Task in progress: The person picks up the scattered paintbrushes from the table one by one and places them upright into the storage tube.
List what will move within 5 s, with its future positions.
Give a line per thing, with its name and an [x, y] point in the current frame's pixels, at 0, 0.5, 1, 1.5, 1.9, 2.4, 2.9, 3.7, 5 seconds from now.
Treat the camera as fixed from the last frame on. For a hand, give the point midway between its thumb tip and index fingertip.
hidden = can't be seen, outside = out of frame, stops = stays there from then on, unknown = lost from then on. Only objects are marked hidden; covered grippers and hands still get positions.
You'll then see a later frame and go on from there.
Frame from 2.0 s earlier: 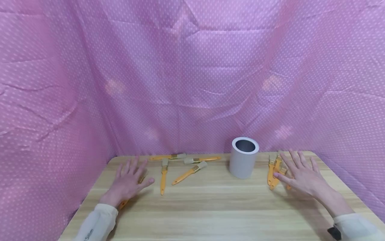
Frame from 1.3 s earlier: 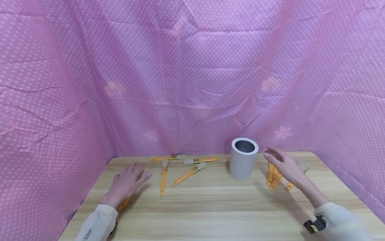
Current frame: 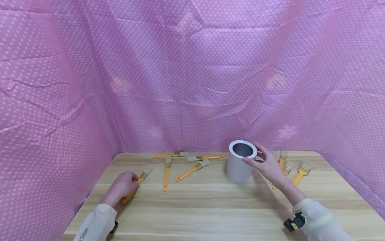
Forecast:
white cylindrical storage tube: [241, 163] [236, 171] [231, 179] [228, 182] stops
yellow-handled paintbrush: [138, 183] [138, 182] [139, 183] [140, 183] [143, 181] [147, 177] [158, 169] [189, 162] [217, 148]
left hand: [136, 182] [136, 181] [136, 183] [139, 183] [140, 181] [144, 177] [155, 171] [185, 165] [214, 151]
right hand: [245, 151] [241, 160] [235, 168] [232, 170] stops

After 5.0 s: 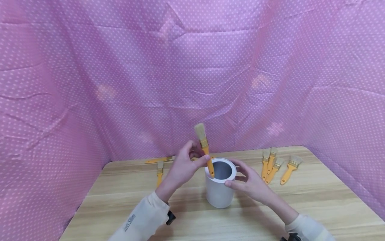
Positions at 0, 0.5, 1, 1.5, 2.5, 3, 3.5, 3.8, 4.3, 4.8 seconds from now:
yellow-handled paintbrush: [206, 150] [208, 153] [212, 159] [228, 177] stops
left hand: [204, 153] [206, 156] [205, 160] [192, 161] [158, 176] [157, 180] [154, 181] [154, 180] [157, 178] [158, 171]

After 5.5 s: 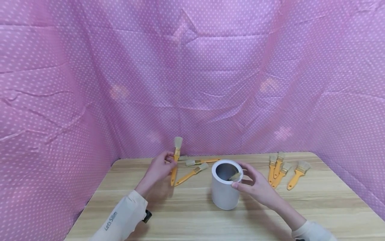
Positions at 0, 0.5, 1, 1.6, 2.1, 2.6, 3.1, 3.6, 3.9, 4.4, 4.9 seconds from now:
yellow-handled paintbrush: [176, 161] [185, 156] [194, 150] [211, 148] [221, 155] [226, 163] [228, 173] [234, 174] stops
yellow-handled paintbrush: [191, 175] [191, 175] [191, 175] [191, 175] [191, 175] [191, 175] [191, 175] [191, 175] [191, 175] [191, 175] [198, 179]
left hand: [173, 159] [182, 156] [192, 152] [209, 150] [219, 157] [223, 165] [222, 168] [206, 163] [198, 162] [188, 170] [185, 175]

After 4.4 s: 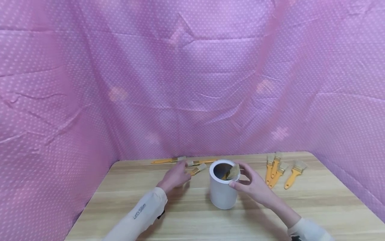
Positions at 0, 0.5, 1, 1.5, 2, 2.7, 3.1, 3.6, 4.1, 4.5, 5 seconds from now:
yellow-handled paintbrush: [191, 173] [191, 175] [191, 174] [191, 176] [191, 176] [190, 171] [195, 168] [205, 159] [217, 152] [224, 164] [229, 173]
left hand: [186, 171] [183, 176] [185, 176] [183, 178] [185, 177] [185, 174] [190, 170] [199, 162] [213, 155] [220, 165] [223, 174]

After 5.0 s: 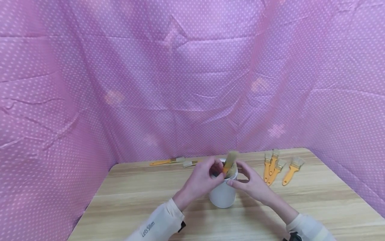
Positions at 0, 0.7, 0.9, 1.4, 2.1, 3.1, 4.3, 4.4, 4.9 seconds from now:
yellow-handled paintbrush: [193, 163] [193, 163] [193, 163] [193, 163] [193, 163] [193, 163] [203, 157] [203, 157] [200, 148]
left hand: [221, 172] [213, 170] [217, 176] [220, 182] [218, 180] [197, 157] [203, 161] [203, 161] [199, 151]

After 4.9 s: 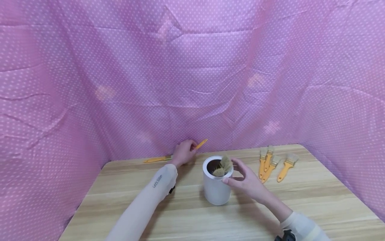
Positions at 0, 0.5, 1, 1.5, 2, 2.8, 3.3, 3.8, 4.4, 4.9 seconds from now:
yellow-handled paintbrush: [195, 149] [183, 147] [178, 153] [178, 159] [171, 168] [172, 174] [156, 166] hidden hidden hidden
left hand: [194, 148] [186, 145] [179, 149] [178, 151] [175, 163] [176, 165] [182, 155] [195, 149] [207, 159] [211, 170]

